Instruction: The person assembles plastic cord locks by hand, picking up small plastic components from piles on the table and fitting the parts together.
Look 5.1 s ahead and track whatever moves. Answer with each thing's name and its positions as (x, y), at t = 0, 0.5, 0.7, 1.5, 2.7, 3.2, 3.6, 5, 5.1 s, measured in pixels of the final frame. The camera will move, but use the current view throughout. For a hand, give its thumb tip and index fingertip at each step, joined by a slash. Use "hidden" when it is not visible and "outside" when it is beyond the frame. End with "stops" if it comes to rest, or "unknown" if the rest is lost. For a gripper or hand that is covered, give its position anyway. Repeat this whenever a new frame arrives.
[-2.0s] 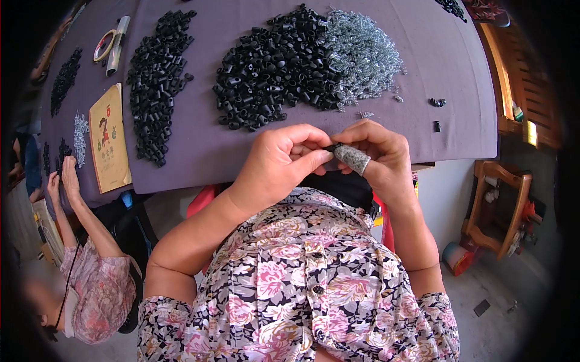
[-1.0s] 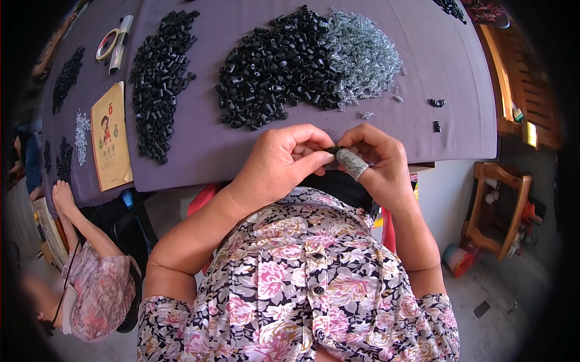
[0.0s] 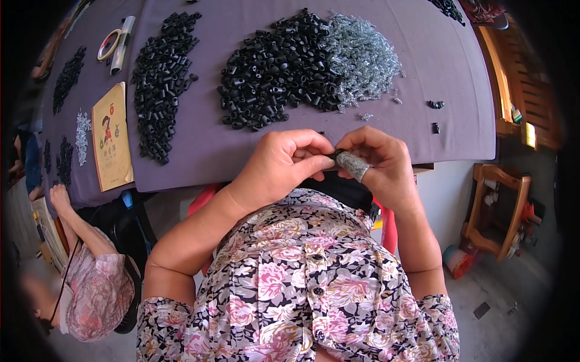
black plastic cord lock barrel: (332, 157) (332, 156) (330, 156) (329, 154) (332, 166) (335, 190) (330, 193) stops
black plastic cord lock plunger: (338, 152) (339, 154) (339, 154) (336, 154) (339, 164) (345, 185) (345, 197) (335, 193) (336, 192)
left hand: (327, 162)/(330, 154) (328, 160)/(330, 153) (327, 162)/(330, 154) (326, 160)/(330, 152) (329, 172)/(333, 164) (329, 193)/(335, 185) (323, 198)/(328, 188) stops
right hand: (343, 162)/(341, 149) (341, 162)/(341, 151) (341, 163)/(342, 151) (338, 162)/(341, 154) (341, 173)/(342, 163) (346, 191)/(350, 184) (345, 204)/(351, 198) (337, 200)/(339, 193) (338, 201)/(342, 193)

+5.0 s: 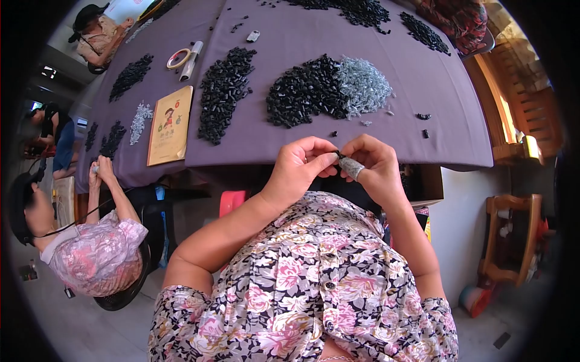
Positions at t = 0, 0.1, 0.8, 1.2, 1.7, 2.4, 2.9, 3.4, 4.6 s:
right hand: (344, 164)/(345, 155) (345, 164)/(347, 155) (345, 161)/(347, 152) (345, 163)/(346, 155) (347, 164)/(348, 152) (351, 170)/(347, 153) (359, 174)/(347, 152) (358, 170)/(346, 152) (346, 167)/(342, 164)

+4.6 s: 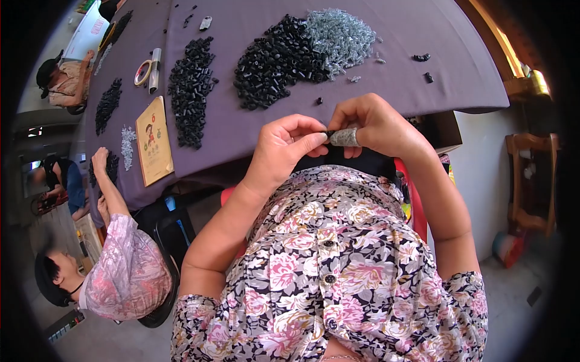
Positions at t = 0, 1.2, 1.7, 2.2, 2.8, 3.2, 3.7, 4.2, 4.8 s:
black plastic cord lock barrel: (326, 134) (297, 81) (301, 81) (305, 84) (307, 91) stops
black plastic cord lock plunger: (331, 134) (308, 90) (311, 88) (311, 81) (310, 85) (310, 89) (309, 91) (313, 95) (314, 95)
left hand: (321, 134)/(324, 128) (293, 85)/(295, 79) (296, 84)/(300, 77) (299, 87)/(303, 82) (303, 95)/(306, 87) (302, 97)/(306, 91) stops
right hand: (340, 138)/(334, 135) (321, 98)/(315, 85) (328, 98)/(317, 84) (321, 90)/(315, 76) (323, 91)/(317, 79) (321, 94)/(315, 86) (317, 94)/(312, 93) (321, 99)/(316, 97) (326, 102)/(317, 94)

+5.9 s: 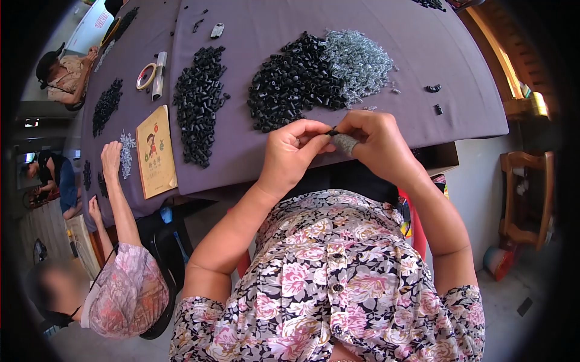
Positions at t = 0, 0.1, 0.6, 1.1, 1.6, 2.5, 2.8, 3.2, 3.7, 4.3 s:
black plastic cord lock barrel: (330, 133) (330, 134) (328, 132) (327, 131) (327, 134) (338, 151) (340, 153) (332, 146) stops
black plastic cord lock plunger: (335, 133) (334, 134) (332, 132) (332, 131) (331, 134) (343, 150) (344, 151) (341, 144) (337, 135) (340, 137)
left hand: (326, 136)/(331, 129) (326, 137)/(330, 130) (328, 135)/(329, 126) (325, 134)/(327, 126) (325, 137)/(327, 128) (336, 155)/(338, 146) (335, 158)/(339, 149) (327, 150)/(330, 140) stops
right hand: (348, 142)/(342, 135) (348, 143)/(341, 135) (344, 143)/(340, 132) (350, 138)/(337, 126) (346, 139)/(340, 132) (349, 158)/(348, 149) (344, 162)/(340, 152) (346, 142)/(334, 134) stops

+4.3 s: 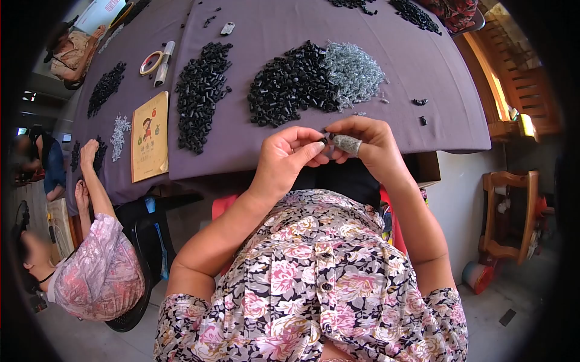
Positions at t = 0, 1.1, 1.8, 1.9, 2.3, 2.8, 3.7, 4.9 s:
black plastic cord lock barrel: (324, 140) (334, 152) (333, 155) (332, 154) (331, 155) (333, 163) (330, 153) (323, 153)
black plastic cord lock plunger: (332, 137) (347, 150) (341, 151) (339, 152) (336, 156) (338, 162) (334, 153) hidden
left hand: (319, 143)/(322, 137) (329, 156)/(332, 147) (330, 158)/(333, 149) (329, 157)/(332, 150) (328, 158)/(330, 151) (328, 167)/(331, 158) (327, 159)/(329, 151) (323, 156)/(325, 151)
right hand: (340, 143)/(329, 131) (351, 152)/(346, 145) (345, 157)/(339, 149) (343, 159)/(338, 150) (348, 164)/(342, 152) (358, 170)/(342, 157) (339, 159)/(339, 152) (334, 154)/(321, 133)

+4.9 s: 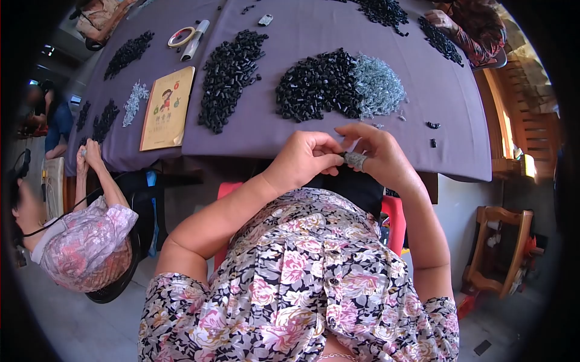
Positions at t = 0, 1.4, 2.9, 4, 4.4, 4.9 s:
black plastic cord lock barrel: (342, 155) hidden (346, 145) (343, 147) (342, 145) (338, 139)
left hand: (341, 158)/(343, 154) (350, 131)/(351, 130) (348, 149)/(350, 155) (346, 153)/(347, 149) (344, 152)/(347, 149) (341, 145)/(344, 142)
right hand: (351, 158)/(343, 136) (351, 147)/(354, 131) (368, 159)/(357, 141) (361, 161)/(354, 145) (356, 157)/(355, 144) (353, 149)/(353, 137)

